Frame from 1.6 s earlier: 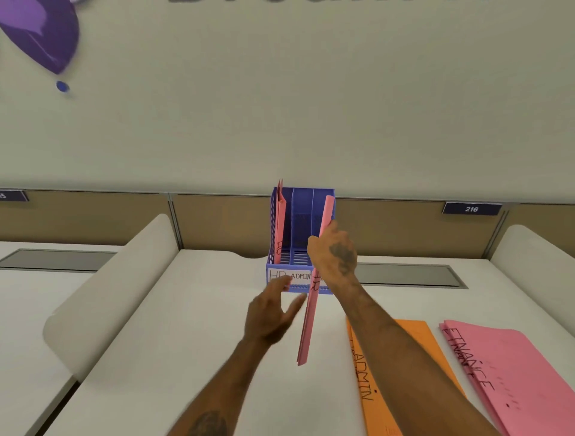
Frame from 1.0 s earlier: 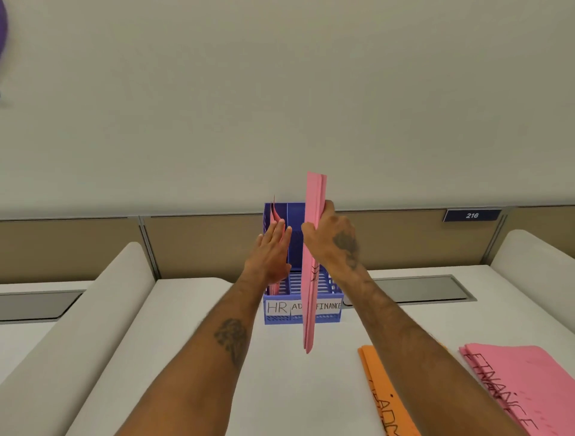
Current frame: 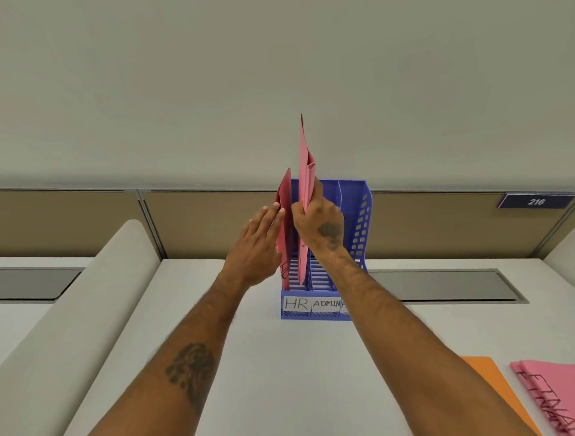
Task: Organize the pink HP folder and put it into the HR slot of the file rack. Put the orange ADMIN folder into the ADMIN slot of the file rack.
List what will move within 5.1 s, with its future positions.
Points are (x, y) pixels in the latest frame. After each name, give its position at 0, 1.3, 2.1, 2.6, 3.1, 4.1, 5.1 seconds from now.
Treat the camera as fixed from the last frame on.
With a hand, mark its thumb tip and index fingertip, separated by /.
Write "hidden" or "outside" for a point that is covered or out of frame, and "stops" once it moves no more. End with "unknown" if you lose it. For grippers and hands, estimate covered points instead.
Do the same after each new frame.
pink HR folder: (305, 193) (300, 223) (298, 231) stops
orange ADMIN folder: (494, 387) (494, 387) (494, 387) (494, 387) (494, 387) outside (450, 351)
left hand: (291, 253)/(279, 209) (287, 251)/(280, 209) (297, 332)/(280, 282) (393, 406)/(363, 340) outside/(447, 398) outside (488, 394)/(474, 377)
right hand: (298, 198)/(313, 180) (285, 243)/(307, 222) (322, 343)/(337, 291) (438, 407)/(451, 353) outside/(520, 405) outside (487, 314)/(500, 294)

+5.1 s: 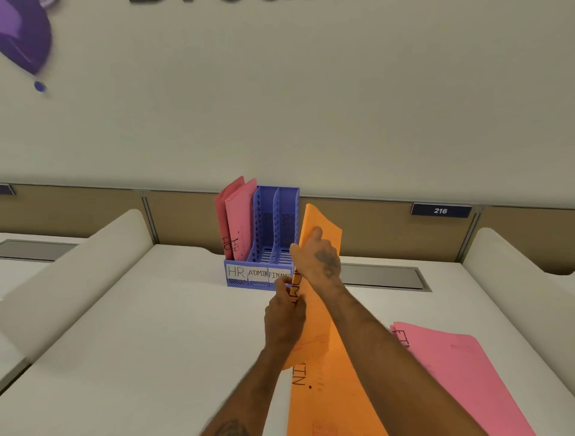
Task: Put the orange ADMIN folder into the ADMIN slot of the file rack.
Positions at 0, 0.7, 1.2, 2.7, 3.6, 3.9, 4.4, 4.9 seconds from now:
orange ADMIN folder: (314, 292) (278, 256) (261, 213) (257, 213) (253, 220) stops
left hand: (302, 296)/(292, 284) (260, 277)/(247, 245) (230, 218)/(223, 190) (232, 227)/(232, 196) (220, 241)/(214, 209) (231, 266)/(226, 236) (281, 324)/(274, 290) (310, 367)/(286, 347)
right hand: (296, 243)/(313, 237) (263, 206)/(275, 190) (239, 175)/(251, 162) (243, 209)/(254, 197) (246, 239)/(266, 225) (262, 271)/(287, 255) (324, 333)/(347, 316) (358, 377)/(377, 368)

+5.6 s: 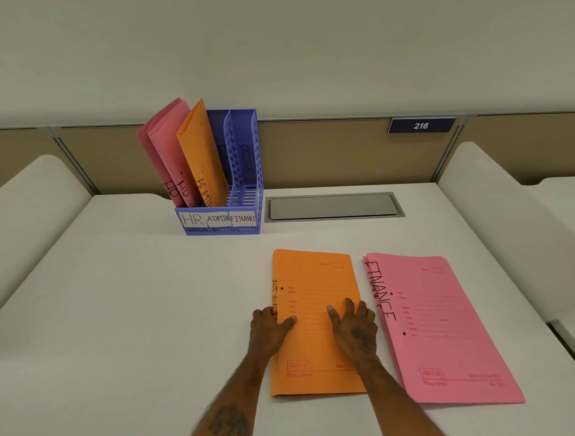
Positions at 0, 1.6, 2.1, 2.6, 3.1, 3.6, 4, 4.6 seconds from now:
orange ADMIN folder: (314, 321) (208, 177) (191, 123) (204, 124) (207, 136) (212, 148) (210, 150) (207, 156)
left hand: (296, 315)/(280, 311) (206, 211)/(172, 166) (173, 148)/(170, 113) (179, 167)/(181, 125) (176, 165)/(177, 126) (173, 167)/(176, 126) (171, 168)/(174, 125) (161, 198)/(154, 151)
right hand: (332, 308)/(350, 301) (178, 127)/(205, 112) (157, 78)/(185, 59) (181, 115)/(203, 100) (182, 133)/(208, 122) (192, 151)/(216, 138) (195, 165)/(219, 133) (186, 201)/(204, 167)

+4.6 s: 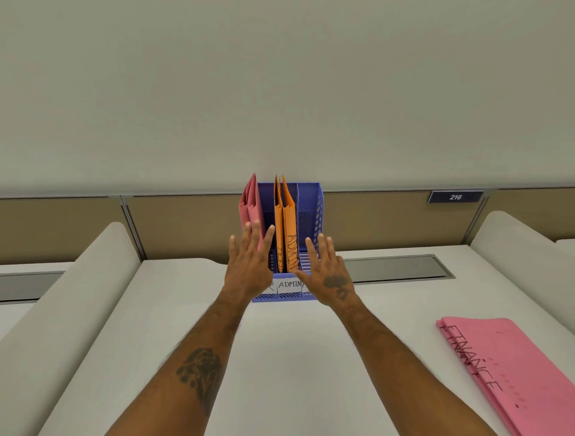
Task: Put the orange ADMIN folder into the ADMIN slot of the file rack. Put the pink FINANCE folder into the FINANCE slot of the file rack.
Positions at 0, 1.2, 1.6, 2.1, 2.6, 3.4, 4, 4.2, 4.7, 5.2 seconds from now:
pink FINANCE folder: (512, 373) (512, 373) (512, 373) (512, 373) (512, 373) (486, 389) (467, 357) (442, 349) (371, 364) (341, 334)
left hand: (266, 268)/(268, 224) (424, 340)/(405, 299) (463, 349)/(444, 308) (484, 368)/(462, 331) (508, 382)/(473, 365) (531, 375)/(492, 361) (526, 363)/(496, 350) (501, 368)/(469, 350) (401, 403)/(373, 379) (351, 357)/(330, 338)
right hand: (295, 270)/(310, 238) (463, 355)/(456, 313) (512, 371)/(506, 331) (527, 374)/(534, 348) (550, 386)/(550, 371) (569, 371)/(571, 372) (552, 340)/(546, 334) (522, 336)/(517, 327) (443, 358)/(437, 344) (398, 318)/(392, 309)

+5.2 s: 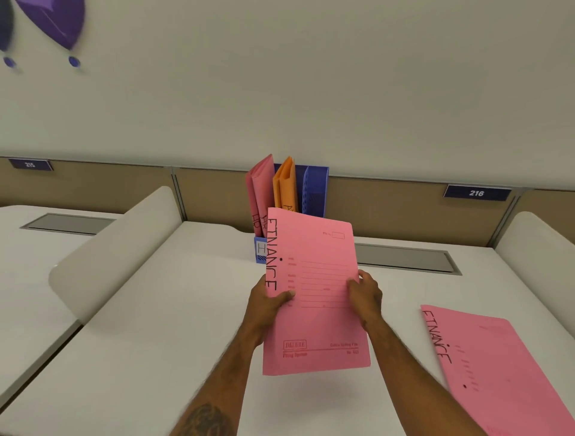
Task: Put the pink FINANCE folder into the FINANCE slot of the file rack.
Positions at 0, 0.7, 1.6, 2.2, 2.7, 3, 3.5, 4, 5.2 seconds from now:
pink FINANCE folder: (314, 292) (300, 199) (299, 171) (302, 179) (304, 183) (304, 193) (306, 201) stops
left hand: (295, 291)/(285, 277) (296, 211)/(284, 196) (289, 187)/(288, 172) (289, 186)/(292, 173) (289, 186)/(291, 173) (287, 187)/(290, 172) (286, 190)/(284, 170) (275, 227)/(270, 200) (373, 330)/(360, 290)
right hand: (354, 278)/(355, 272) (285, 151)/(313, 122) (296, 135)/(308, 117) (300, 156)/(309, 140) (302, 166)/(310, 151) (300, 181)/(306, 167) (294, 184)/(315, 171) (286, 231)/(305, 211) (404, 349)/(418, 315)

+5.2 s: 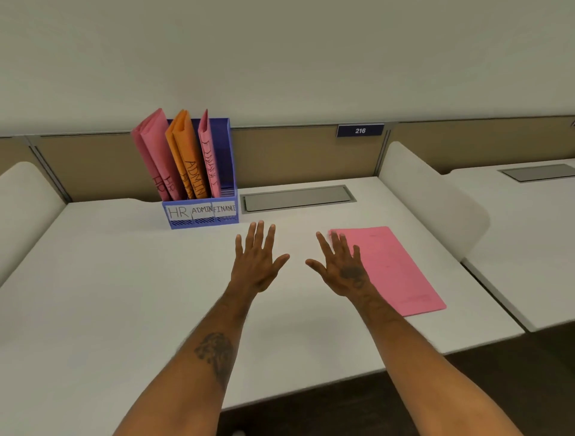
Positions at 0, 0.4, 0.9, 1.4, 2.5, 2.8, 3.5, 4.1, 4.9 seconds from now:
pink FINANCE folder: (394, 270) (394, 270) (394, 270) (394, 270) (349, 272) (322, 260) (245, 230) (241, 201) (226, 132)
left hand: (286, 253)/(271, 224) (327, 254)/(312, 227) (345, 246)/(331, 224) (357, 260)/(337, 246) (345, 257)/(338, 254) (317, 248)/(311, 245) (232, 238)/(222, 230) (223, 197)/(210, 190) (209, 158)/(207, 125)
right hand: (310, 260)/(320, 232) (362, 262)/(373, 237) (384, 246)/(394, 229) (395, 258)/(404, 250) (381, 249)/(383, 253) (348, 243)/(351, 243) (223, 177)/(247, 150) (228, 127)/(235, 111) (219, 60)/(218, 41)

